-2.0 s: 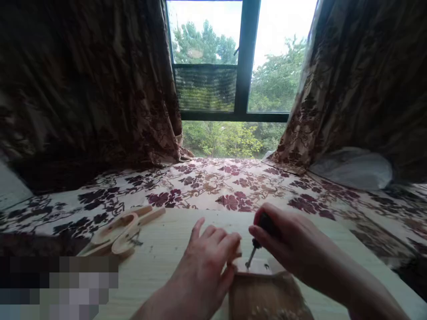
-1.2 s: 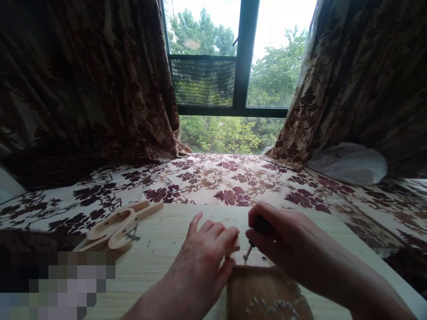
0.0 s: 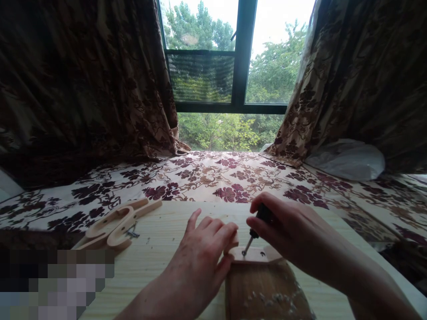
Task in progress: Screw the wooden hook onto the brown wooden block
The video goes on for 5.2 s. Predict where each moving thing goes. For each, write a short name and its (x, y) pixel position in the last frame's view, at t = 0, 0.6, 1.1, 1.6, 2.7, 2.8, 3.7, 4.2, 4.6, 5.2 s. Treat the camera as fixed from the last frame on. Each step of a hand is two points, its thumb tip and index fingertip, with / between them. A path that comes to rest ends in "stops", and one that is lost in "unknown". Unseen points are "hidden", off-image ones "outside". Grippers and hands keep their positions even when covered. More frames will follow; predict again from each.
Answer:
right hand: (251, 221)/(257, 221) (248, 237)/(261, 247) (248, 239)/(257, 248) (249, 231)/(263, 241) (254, 218)/(261, 225) (255, 221)/(262, 227) (256, 219)/(266, 225) (256, 220)/(263, 224) (255, 221)/(265, 229) (255, 227)/(260, 230)

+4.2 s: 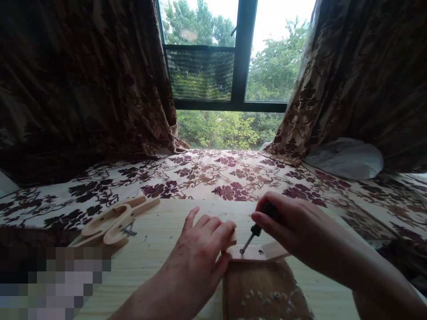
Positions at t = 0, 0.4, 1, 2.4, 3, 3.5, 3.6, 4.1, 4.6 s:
black-handled screwdriver: (258, 228) (257, 228) (257, 232) (257, 233) (259, 237) (258, 238) (257, 233) (259, 229) (258, 228)
right hand: (255, 218)/(261, 222) (253, 219)/(263, 227) (254, 225)/(259, 229) (258, 232)/(257, 230) (262, 243)/(258, 246) (257, 248)/(258, 254) (254, 230)/(258, 237) (257, 221)/(262, 226) (255, 219)/(261, 225)

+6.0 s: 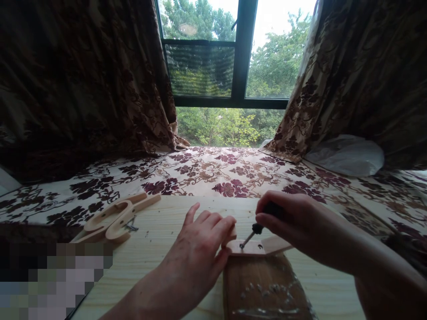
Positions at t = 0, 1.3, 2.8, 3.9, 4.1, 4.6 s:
left hand: (225, 244)/(239, 232) (223, 246)/(235, 241) stops
right hand: (259, 220)/(264, 227) (254, 225)/(258, 228) (256, 231)/(256, 236) (257, 228)/(259, 233) (251, 212)/(261, 219) (249, 210)/(259, 217)

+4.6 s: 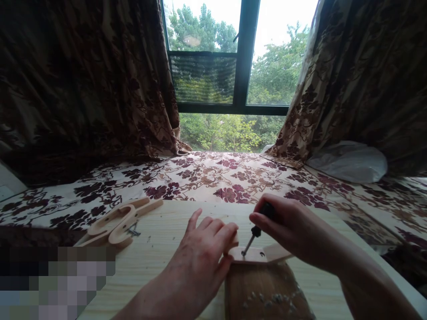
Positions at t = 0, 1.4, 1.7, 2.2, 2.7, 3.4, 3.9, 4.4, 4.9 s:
black-handled screwdriver: (258, 228) (258, 230) (260, 241) (259, 236) (259, 233) (260, 229) stops
left hand: (226, 252)/(238, 246) (225, 252)/(238, 247) (226, 254)/(238, 248) (226, 253)/(239, 248) (224, 254)/(238, 248) (222, 253)/(236, 247) (223, 252)/(238, 243) (223, 253)/(238, 245) (226, 251)/(243, 238)
right hand: (252, 216)/(261, 224) (254, 220)/(262, 228) (257, 244)/(258, 248) (257, 233)/(261, 236) (257, 228)/(262, 231) (257, 220)/(265, 228) (253, 217)/(264, 227) (253, 219)/(262, 226) (259, 216)/(264, 223)

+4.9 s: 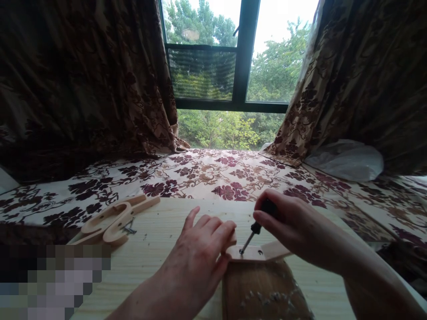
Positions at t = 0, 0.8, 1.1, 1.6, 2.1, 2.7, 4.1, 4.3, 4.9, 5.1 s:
black-handled screwdriver: (258, 225) (258, 231) (260, 229) (260, 230) (260, 230) (267, 235) (250, 265) (249, 266) (268, 260) (289, 252)
curved light wooden hook: (255, 253) (255, 254) (255, 254) (254, 253) (255, 253) (255, 253) (258, 255) (258, 256) (257, 256) (261, 259)
brown wooden block: (263, 292) (263, 292) (263, 292) (263, 292) (263, 292) (263, 292) (254, 316) (252, 319) (257, 319) (265, 319)
left hand: (223, 250)/(241, 236) (223, 250)/(237, 243) (224, 250)/(241, 238) (221, 251)/(238, 241) (222, 252)/(240, 239) (231, 265)/(233, 230) (243, 269)/(252, 268) (243, 268)/(254, 265) (244, 269)/(249, 267) (245, 274)/(249, 263)
right hand: (257, 214)/(262, 221) (255, 224)/(261, 234) (256, 219)/(257, 220) (256, 224)/(258, 225) (256, 224)/(257, 224) (265, 230)/(268, 237) (274, 296)/(249, 259) (274, 295)/(249, 257) (272, 271)/(259, 265) (292, 257)/(274, 250)

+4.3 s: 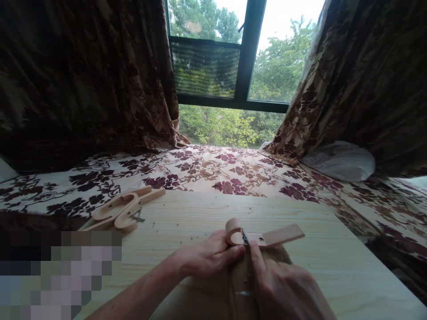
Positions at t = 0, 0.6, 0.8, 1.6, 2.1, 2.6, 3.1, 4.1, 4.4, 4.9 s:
black-handled screwdriver: (251, 250) (269, 243) (288, 235) (263, 239) (265, 240) (263, 241) (264, 240) (297, 221) (317, 242) (318, 247)
curved light wooden hook: (260, 240) (259, 240) (263, 243) (265, 249) (265, 250) (265, 249) (266, 250) (270, 249) stops
brown wooden block: (260, 282) (264, 281) (269, 282) (267, 273) (268, 275) (268, 270) (270, 278) (276, 305) (279, 308) (281, 302)
small metal screw: (244, 239) (244, 240) (248, 241) (249, 245) stops
left hand: (248, 248)/(256, 248) (248, 250)/(251, 250) (249, 254)/(251, 246) (250, 259)/(255, 255) (253, 254)/(249, 248) (251, 253)/(251, 260) (250, 251)/(249, 253) (256, 263)/(252, 252) (246, 269)/(247, 248) (236, 263)/(238, 247)
right hand: (272, 274)/(251, 242) (273, 252)/(261, 248) (291, 239)/(274, 234) (266, 241)/(262, 246) (265, 244)/(274, 252) (264, 243)/(270, 251) (262, 244)/(271, 252) (297, 232)/(291, 223) (302, 247)/(293, 230) (292, 247)/(283, 238)

